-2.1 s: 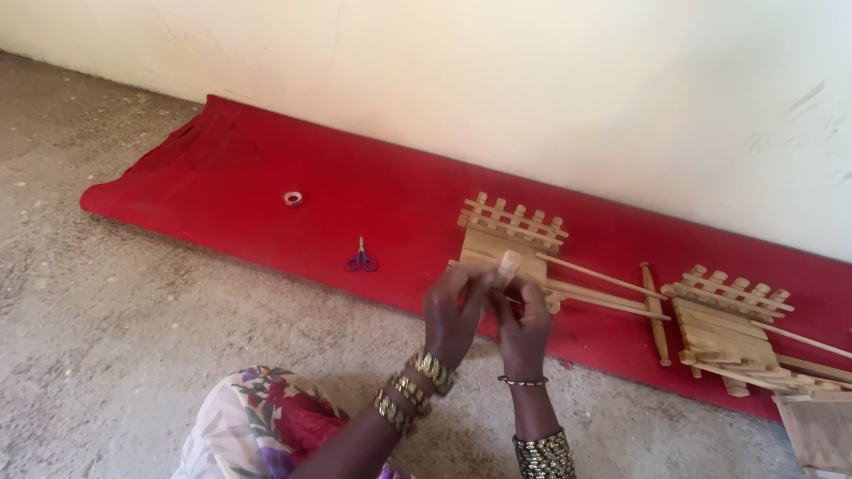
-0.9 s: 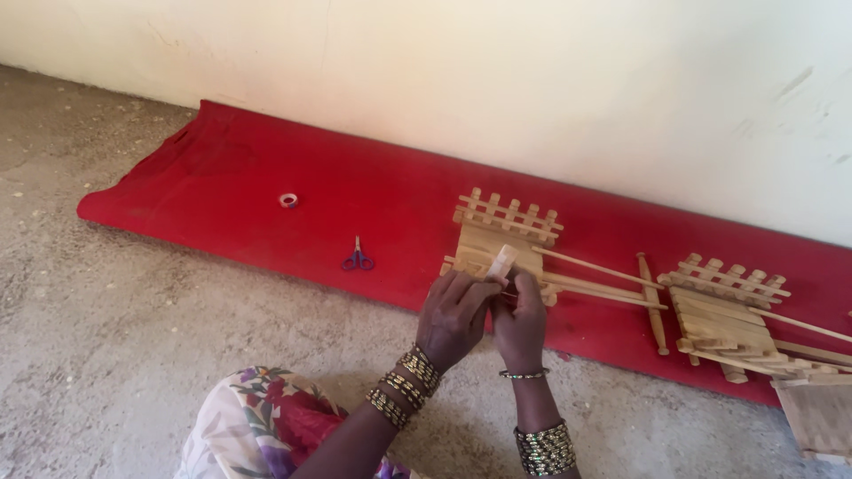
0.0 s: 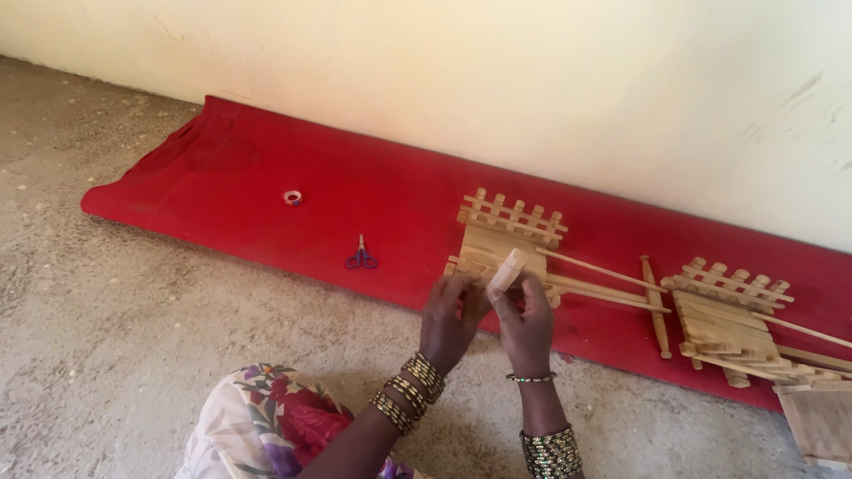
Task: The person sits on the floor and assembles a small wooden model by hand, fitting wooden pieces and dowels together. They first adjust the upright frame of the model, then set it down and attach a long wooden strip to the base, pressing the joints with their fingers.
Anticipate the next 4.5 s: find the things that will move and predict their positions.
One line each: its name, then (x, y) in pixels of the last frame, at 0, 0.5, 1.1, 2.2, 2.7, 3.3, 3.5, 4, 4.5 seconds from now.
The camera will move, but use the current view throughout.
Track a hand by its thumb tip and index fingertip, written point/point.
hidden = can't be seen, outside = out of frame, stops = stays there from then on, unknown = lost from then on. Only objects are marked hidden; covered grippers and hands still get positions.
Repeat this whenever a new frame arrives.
long wooden strip: (494, 289) (503, 294) (494, 293) (490, 294) (506, 300) (505, 299) (504, 307) (495, 309) (506, 304)
left hand: (479, 291)/(477, 277) (464, 322)/(468, 315) (478, 310)/(477, 297) (484, 309)/(485, 291) (469, 331)/(472, 321) (482, 322)/(486, 314) (461, 339)/(466, 333) (466, 330)/(464, 325) (475, 336)/(478, 330)
right hand: (493, 289)/(503, 275) (506, 289)/(518, 270) (494, 291)/(515, 276) (494, 286)/(502, 281) (518, 284)/(519, 284) (510, 281)/(513, 280) (502, 289)/(516, 287) (496, 286)/(504, 292) (513, 285)/(517, 294)

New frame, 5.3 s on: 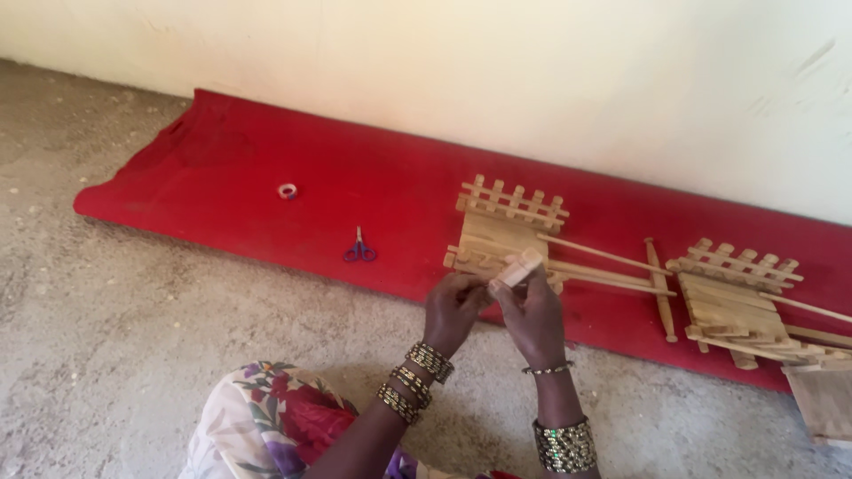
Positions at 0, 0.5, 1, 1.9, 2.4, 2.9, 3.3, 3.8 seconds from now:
left hand: (486, 294)/(485, 283) (496, 257)/(505, 245) (497, 265)/(504, 250) (482, 290)/(494, 276) (478, 254)/(483, 237) (466, 302)/(476, 287) (474, 284)/(481, 275) (481, 289)/(487, 276)
right hand: (497, 281)/(511, 260) (494, 284)/(504, 255) (488, 285)/(501, 254) (493, 278)/(505, 262) (480, 284)/(490, 266) (496, 286)/(506, 267) (486, 286)/(498, 268) (496, 284)/(507, 270)

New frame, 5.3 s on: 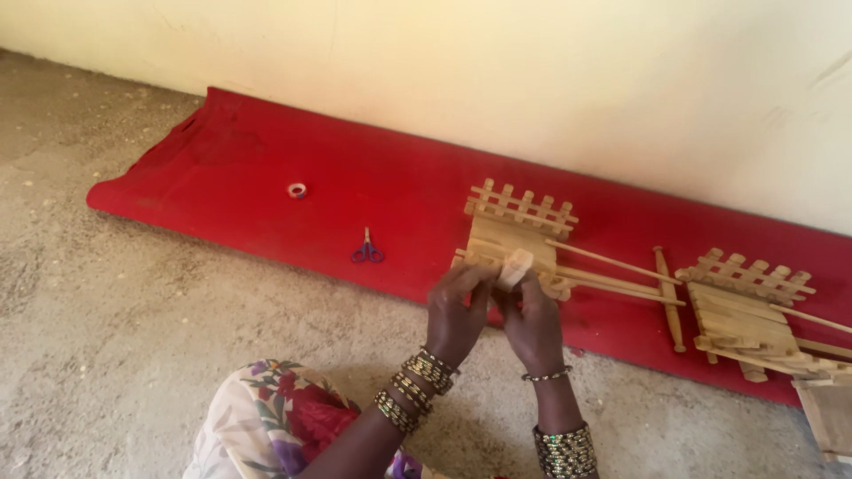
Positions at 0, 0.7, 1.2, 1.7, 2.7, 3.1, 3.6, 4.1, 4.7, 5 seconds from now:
long wooden strip: (498, 290) (493, 289) (487, 288) (479, 288) (475, 284) (475, 284) (472, 286) (457, 283) stops
left hand: (487, 282)/(494, 269) (490, 262)/(498, 248) (494, 258)/(501, 254) (497, 265)/(492, 242) (487, 264)/(481, 242) (483, 263)/(484, 239) (477, 266)/(481, 241) (453, 248)/(457, 216) (455, 250)/(460, 214) (456, 248)/(464, 228)
right hand: (497, 287)/(506, 277) (490, 289)/(502, 269) (487, 281)/(493, 257) (514, 271)/(509, 253) (490, 279)/(489, 268) (497, 281)/(491, 280) (490, 278)/(490, 264) (466, 289)/(466, 274) stops

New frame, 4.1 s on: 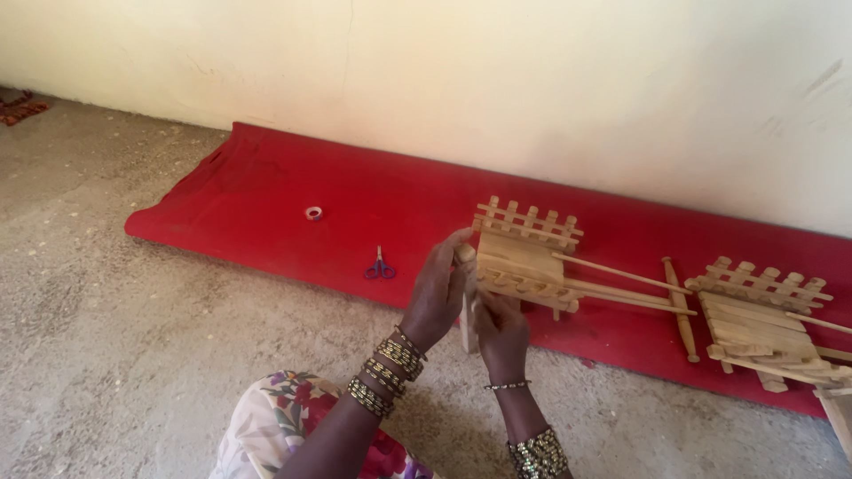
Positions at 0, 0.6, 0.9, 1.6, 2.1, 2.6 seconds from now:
left hand: (463, 265)/(466, 233) (465, 266)/(469, 231) (466, 265)/(474, 245) (472, 269)/(464, 245) (478, 283)/(479, 255) (464, 279)/(456, 249)
right hand: (479, 306)/(479, 291) (476, 304)/(478, 290) (477, 306)/(478, 292) (472, 319)/(469, 310) (490, 298)/(488, 279) (474, 309)/(473, 298)

